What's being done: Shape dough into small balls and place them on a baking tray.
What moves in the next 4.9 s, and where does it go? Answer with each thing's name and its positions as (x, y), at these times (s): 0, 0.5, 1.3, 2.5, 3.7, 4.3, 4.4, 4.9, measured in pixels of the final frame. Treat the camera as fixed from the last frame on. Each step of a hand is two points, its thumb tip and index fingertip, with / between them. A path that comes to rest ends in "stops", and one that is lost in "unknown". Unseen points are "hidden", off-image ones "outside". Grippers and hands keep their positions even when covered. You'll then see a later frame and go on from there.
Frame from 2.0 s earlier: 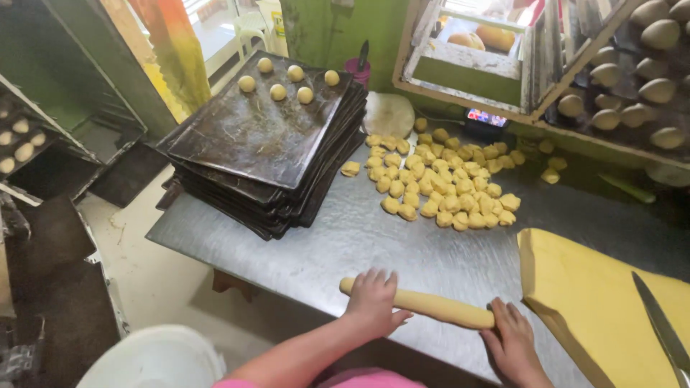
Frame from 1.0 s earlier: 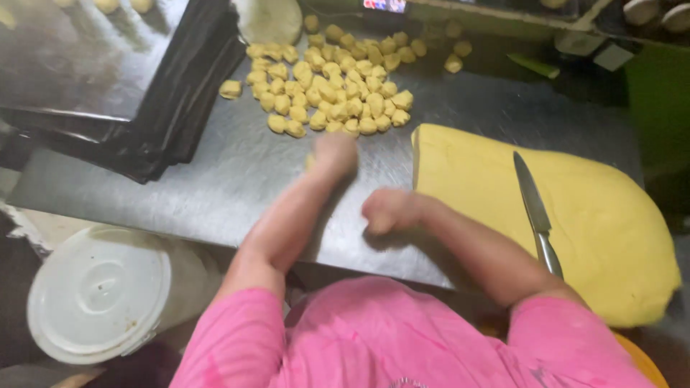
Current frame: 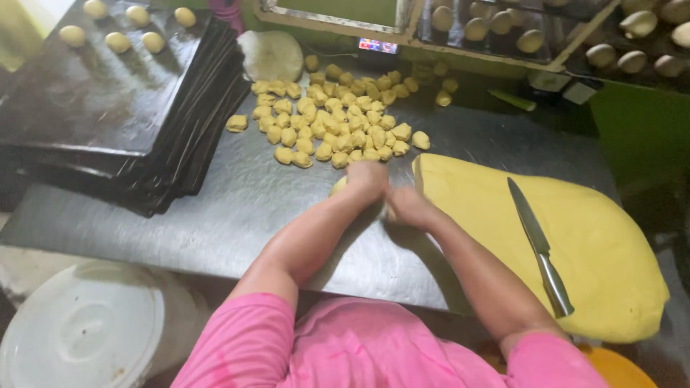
yellow dough rope: (345, 188) (338, 216) (332, 221) (341, 207) (341, 189) (350, 187) (334, 175) (384, 172)
small dough piece: hidden hidden hidden hidden hidden hidden (386, 210) (459, 129)
left hand: (378, 177)/(375, 181) (394, 203)/(385, 183) (365, 195)/(367, 138) (371, 191)/(367, 192) (396, 184)/(370, 172) (378, 168)/(376, 170) (360, 159)/(355, 163) (394, 180)/(387, 173)
right hand: (388, 202)/(386, 199) (381, 185)/(377, 180) (360, 170)/(366, 177) (375, 170)/(371, 170) (408, 157)/(402, 159) (370, 161)/(378, 175) (363, 188)/(375, 220) (397, 164)/(396, 161)

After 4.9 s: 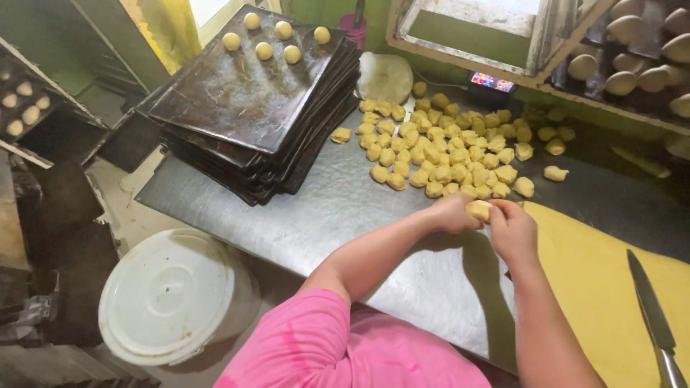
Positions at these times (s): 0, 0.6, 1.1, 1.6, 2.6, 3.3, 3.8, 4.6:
yellow dough rope: (474, 210) (482, 207) (468, 207) (447, 188) (518, 221) hidden hidden hidden
steel kitchen knife: (655, 321) (655, 321) (655, 321) (655, 321) (670, 320) (563, 252) (557, 237) (635, 369)
yellow dough rope: hidden hidden hidden hidden hidden (530, 242) (529, 237) (402, 268)
left hand: (485, 221)/(477, 211) (495, 223)/(479, 186) (477, 206)/(473, 204) (479, 203)/(446, 197) (516, 202)/(513, 203) (528, 219)/(528, 205) (523, 220)/(527, 211) (367, 280)/(359, 260)
right hand: (491, 205)/(489, 201) (519, 209)/(533, 179) (482, 185)/(478, 204) (546, 189)/(558, 180) (642, 340)/(671, 334) (556, 268)/(566, 270) (551, 261)/(562, 249) outside

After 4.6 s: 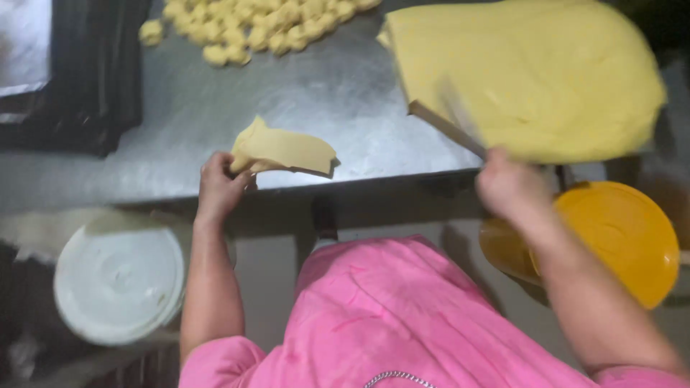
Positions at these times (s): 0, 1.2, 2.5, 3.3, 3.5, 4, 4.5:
steel kitchen knife: (472, 131) (508, 42) stops
yellow dough rope: (282, 151) (280, 141) (269, 115) (269, 148) (266, 148) (265, 148) (234, 145)
left hand: (253, 178)/(237, 163) (273, 160)/(262, 119) (225, 97)/(185, 72) (347, 164)/(326, 111) (353, 128)/(350, 131) (349, 100)/(345, 97) (302, 69)/(293, 72)
right hand: (498, 176)/(497, 167) (266, 141)/(281, 113) (319, 89)/(335, 63) (355, 134)/(351, 121) (351, 119)/(346, 111) (321, 81)/(338, 93) (295, 151)/(321, 149)

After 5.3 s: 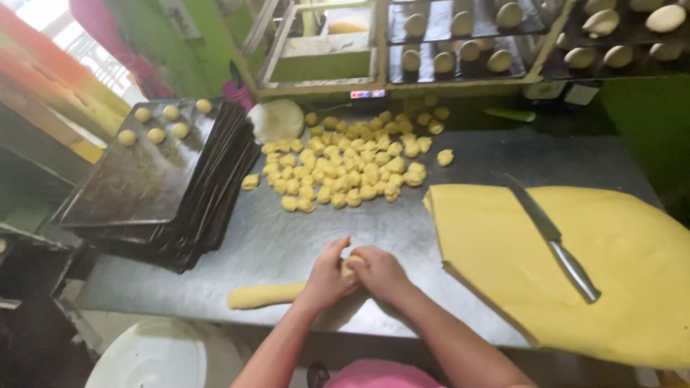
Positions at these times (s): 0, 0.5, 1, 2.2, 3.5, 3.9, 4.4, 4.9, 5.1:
yellow dough rope: (293, 291) (293, 285) (311, 284) (301, 277) (316, 258) (322, 263) (325, 233) (339, 239) (343, 232)
left hand: (358, 277)/(350, 237) (367, 250)/(362, 253) (349, 257)/(358, 222) (370, 251)/(371, 249) (389, 237)/(367, 226) (383, 252)/(370, 245) (367, 243)/(348, 206) (378, 233)/(374, 232) (367, 229)/(360, 224)
right hand: (347, 259)/(346, 254) (351, 234)/(361, 251) (350, 245)/(358, 245) (367, 232)/(366, 223) (393, 251)/(384, 251) (374, 229)/(369, 224) (366, 220)/(371, 211) (356, 209)/(371, 235) (363, 249)/(375, 269)

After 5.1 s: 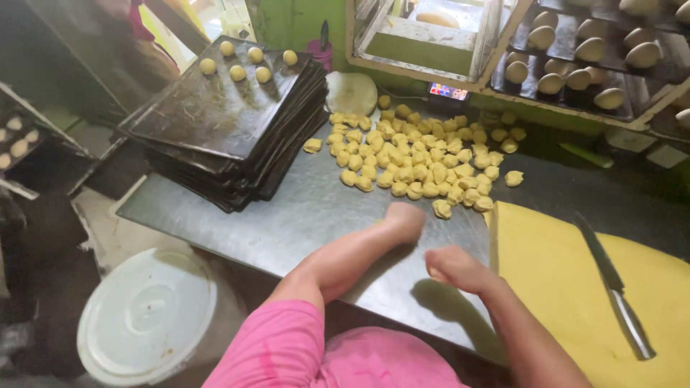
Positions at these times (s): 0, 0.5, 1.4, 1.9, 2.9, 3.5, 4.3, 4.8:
yellow dough rope: (394, 228) (391, 252) (396, 243) (460, 238) (452, 221) (460, 211) (440, 209) (456, 220)
left hand: (419, 232)/(413, 225) (438, 253)/(435, 244) (443, 251)/(438, 247) (496, 215)/(472, 227) (455, 239)/(456, 222) (476, 232)/(459, 211) (442, 203)/(437, 204) (475, 224)/(468, 222)
right hand: (429, 253)/(436, 275) (442, 229)/(437, 233) (446, 220)/(441, 237) (462, 234)/(460, 230) (464, 226)/(463, 216) (487, 211)/(491, 192) (466, 227)/(457, 222) (477, 193)/(474, 210)

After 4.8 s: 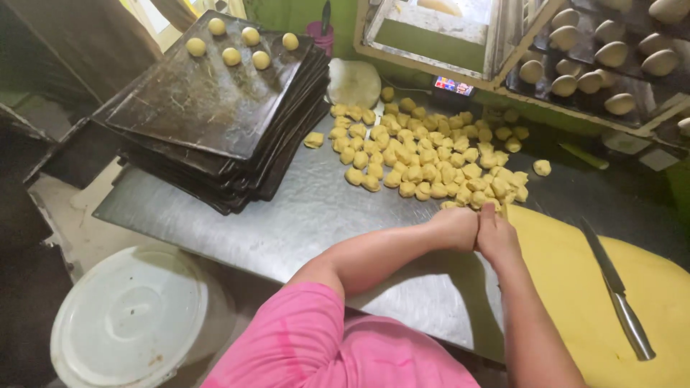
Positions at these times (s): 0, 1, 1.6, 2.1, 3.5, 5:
steel kitchen knife: (617, 291) (617, 291) (617, 291) (616, 283) (540, 262) (618, 300)
yellow dough rope: (464, 226) (476, 232) (457, 247) (457, 285) hidden hidden
yellow dough rope: hidden hidden hidden hidden (513, 254) (445, 237)
left hand: (484, 232)/(476, 229) (481, 243)/(464, 236) (463, 246)/(452, 248) (493, 311)/(450, 295) (512, 234)/(514, 225) (454, 255)/(446, 197)
right hand: (488, 201)/(480, 216) (480, 234)/(474, 217) (522, 256)/(501, 263) (602, 307)/(624, 298) (531, 264)/(541, 268) (446, 213)/(474, 194)

